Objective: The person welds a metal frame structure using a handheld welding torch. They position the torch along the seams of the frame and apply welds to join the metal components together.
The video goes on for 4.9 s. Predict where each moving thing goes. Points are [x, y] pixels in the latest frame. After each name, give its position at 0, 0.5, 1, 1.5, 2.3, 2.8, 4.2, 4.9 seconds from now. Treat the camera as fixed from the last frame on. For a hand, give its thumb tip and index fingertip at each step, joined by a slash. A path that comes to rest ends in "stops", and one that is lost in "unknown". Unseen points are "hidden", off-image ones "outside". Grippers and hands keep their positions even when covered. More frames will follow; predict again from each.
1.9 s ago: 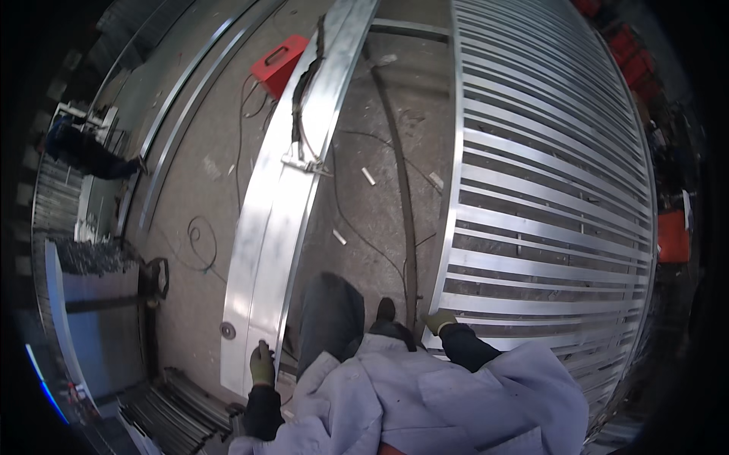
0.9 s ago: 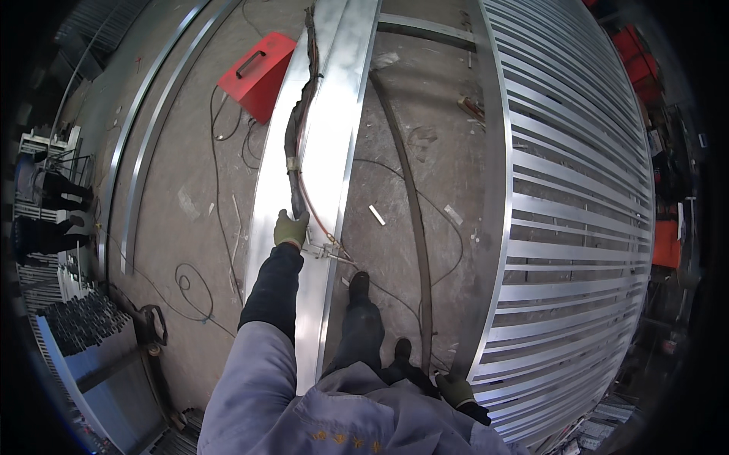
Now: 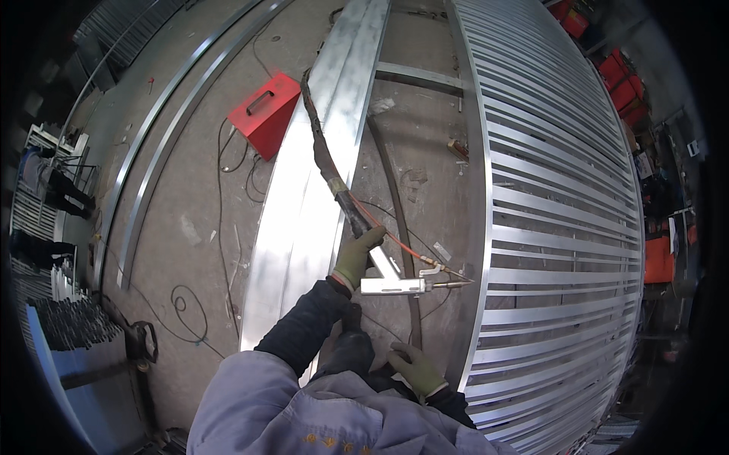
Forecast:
silver handheld welding torch: [390, 280] outside outside hidden [484, 350] [249, 301] hidden [291, 261]
thick black torch cable: [321, 154] [481, 321] [479, 412] [451, 420] [543, 357] [297, 252] hidden [303, 225]
left hand: [376, 228]/[383, 231] [549, 425]/[547, 416] outside [472, 395]/[474, 364] [392, 388]/[384, 372] [228, 352]/[216, 346] [241, 288]/[251, 291] [212, 290]/[209, 292]
right hand: [391, 356]/[393, 346] [488, 412]/[495, 385] outside/[577, 451] unknown

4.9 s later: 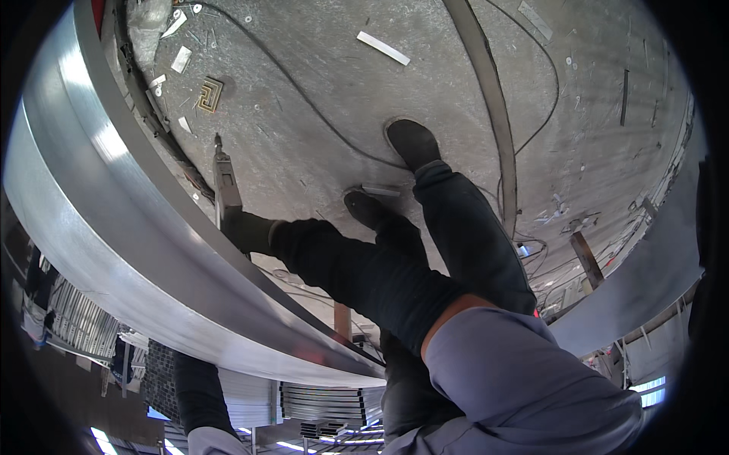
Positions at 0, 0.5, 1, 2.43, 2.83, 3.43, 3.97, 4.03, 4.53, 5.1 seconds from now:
silver handheld welding torch: [227, 191] [365, 120] [588, 242] hidden [593, 402] [617, 408] [646, 357] [649, 352] [663, 329] hidden
thick black torch cable: [165, 136] [278, 232] [439, 333] [499, 396] [497, 392] [525, 379] [563, 366] [566, 367] [555, 363] [545, 373]
left hand: [188, 286]/[190, 282] [223, 326]/[215, 317] [268, 359]/[269, 364] [502, 403]/[497, 394] [503, 395]/[498, 385] [528, 384]/[525, 373] [560, 378]/[559, 363] [562, 381]/[559, 369] [561, 366]/[555, 354] [559, 369]/[560, 346]
right hand: [205, 239]/[219, 220] [339, 135]/[333, 153] [547, 296]/[535, 282] unknown

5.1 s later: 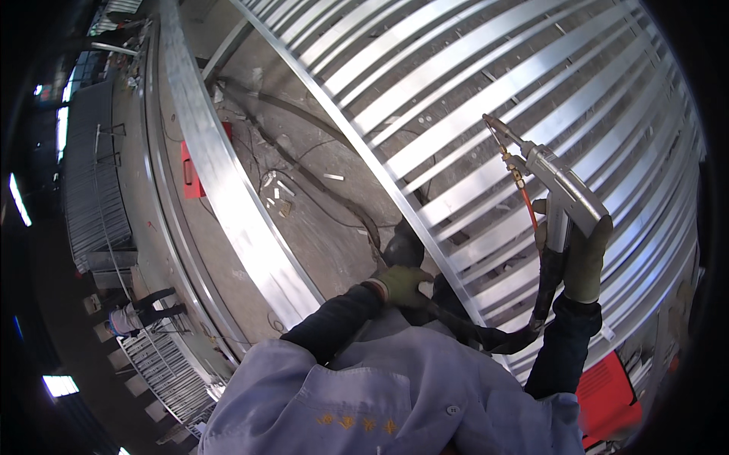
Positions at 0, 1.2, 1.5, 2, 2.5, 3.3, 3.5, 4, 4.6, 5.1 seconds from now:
silver handheld welding torch: [560, 188] outside outside outside outside outside outside outside outside outside
thick black torch cable: [410, 296] [299, 53] [272, 35] [238, 15] [324, 121] [201, 12] [205, 1] outside [236, 13] [235, 10]
left hand: [426, 293]/[425, 276] [287, 64]/[301, 80] [287, 69]/[303, 85] [316, 76]/[326, 87] [317, 101]/[329, 115] [258, 44]/[262, 57] [250, 18]/[261, 30] [237, 5]/[248, 20] stops
right hand: [609, 215]/[551, 195] outside outside outside unknown

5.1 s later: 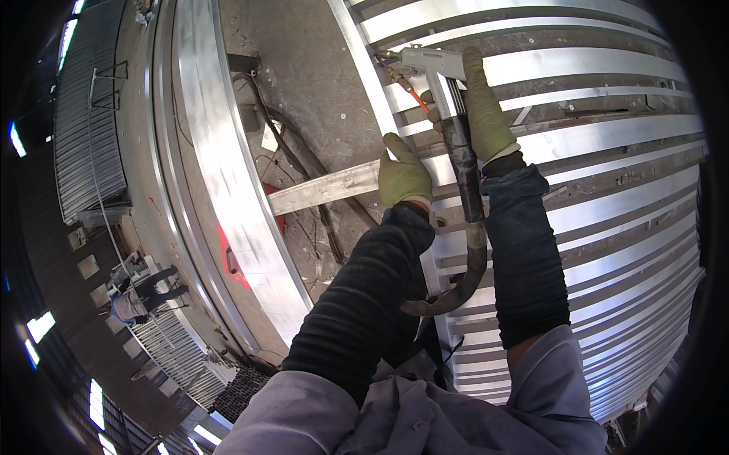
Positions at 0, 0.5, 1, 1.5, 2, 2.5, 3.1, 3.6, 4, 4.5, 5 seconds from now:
silver handheld welding torch: [437, 68] [436, 68] [437, 70] [443, 79] [451, 99] [452, 103] [453, 109] [456, 118] [458, 124] [465, 135] [467, 157]
thick black torch cable: [421, 308] [421, 308] [421, 308] [422, 310] [424, 319] [425, 320] [426, 324] [426, 326] [424, 331] [426, 333] [428, 336]
right hand: [476, 67]/[441, 91] [478, 71]/[442, 95] [479, 71]/[445, 98] [485, 79]/[450, 105] [490, 89]/[452, 114] [490, 95]/[450, 118] [491, 99]/[452, 127] [495, 112]/[456, 139] [497, 118]/[458, 141] [506, 133]/[469, 146] [509, 155]/[465, 180]

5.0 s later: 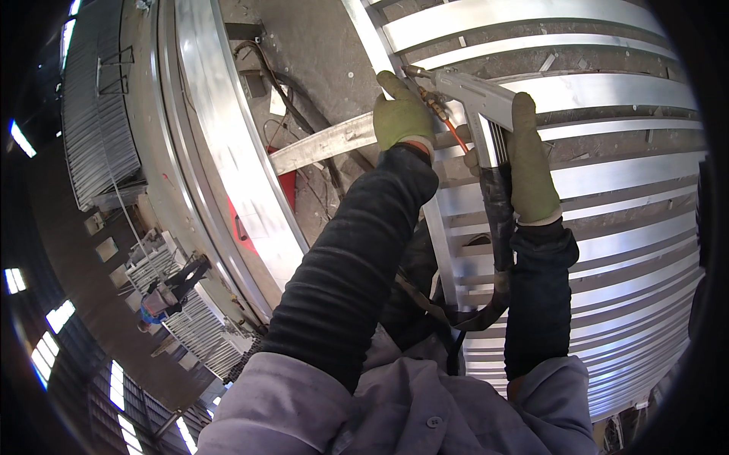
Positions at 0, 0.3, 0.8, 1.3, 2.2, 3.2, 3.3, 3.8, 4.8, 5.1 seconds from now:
silver handheld welding torch: [476, 98] [476, 100] [478, 104] [488, 106] [478, 104] [494, 128] [500, 128] [594, 136] hidden hidden
thick black torch cable: [431, 307] [435, 305] [444, 300] [446, 298] [434, 303] [431, 304] [427, 304] [418, 308] [404, 288] [397, 264]
left hand: [383, 70]/[388, 98] [390, 78]/[372, 90] [379, 70]/[381, 97] [377, 70]/[387, 99] [381, 66]/[386, 95] [380, 72]/[392, 96] [382, 72]/[391, 96] [407, 90]/[413, 90] [351, 176]/[346, 180] [388, 198]/[390, 203]
right hand: [524, 95]/[476, 127] [524, 101]/[476, 123] [520, 108]/[479, 123] [536, 107]/[485, 117] [526, 98]/[475, 116] [552, 142]/[494, 138] [561, 145]/[500, 140] [620, 163]/[581, 144] [606, 157]/[592, 150] [614, 179]/[596, 161]

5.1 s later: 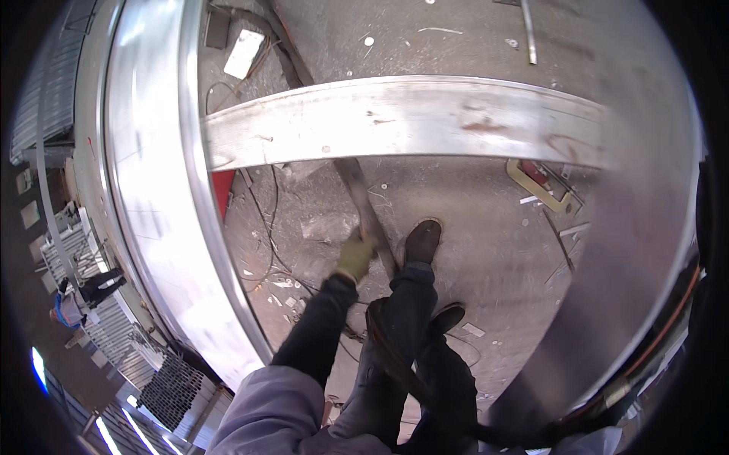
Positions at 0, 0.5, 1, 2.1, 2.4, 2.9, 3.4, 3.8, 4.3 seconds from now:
thick black torch cable: [382, 336] [395, 416] [428, 406] [424, 427] stops
left hand: [375, 234]/[372, 240] [371, 424]/[354, 407] [398, 406]/[375, 389] [581, 323]/[532, 297] [580, 323]/[529, 300] [576, 324]/[525, 300] stops

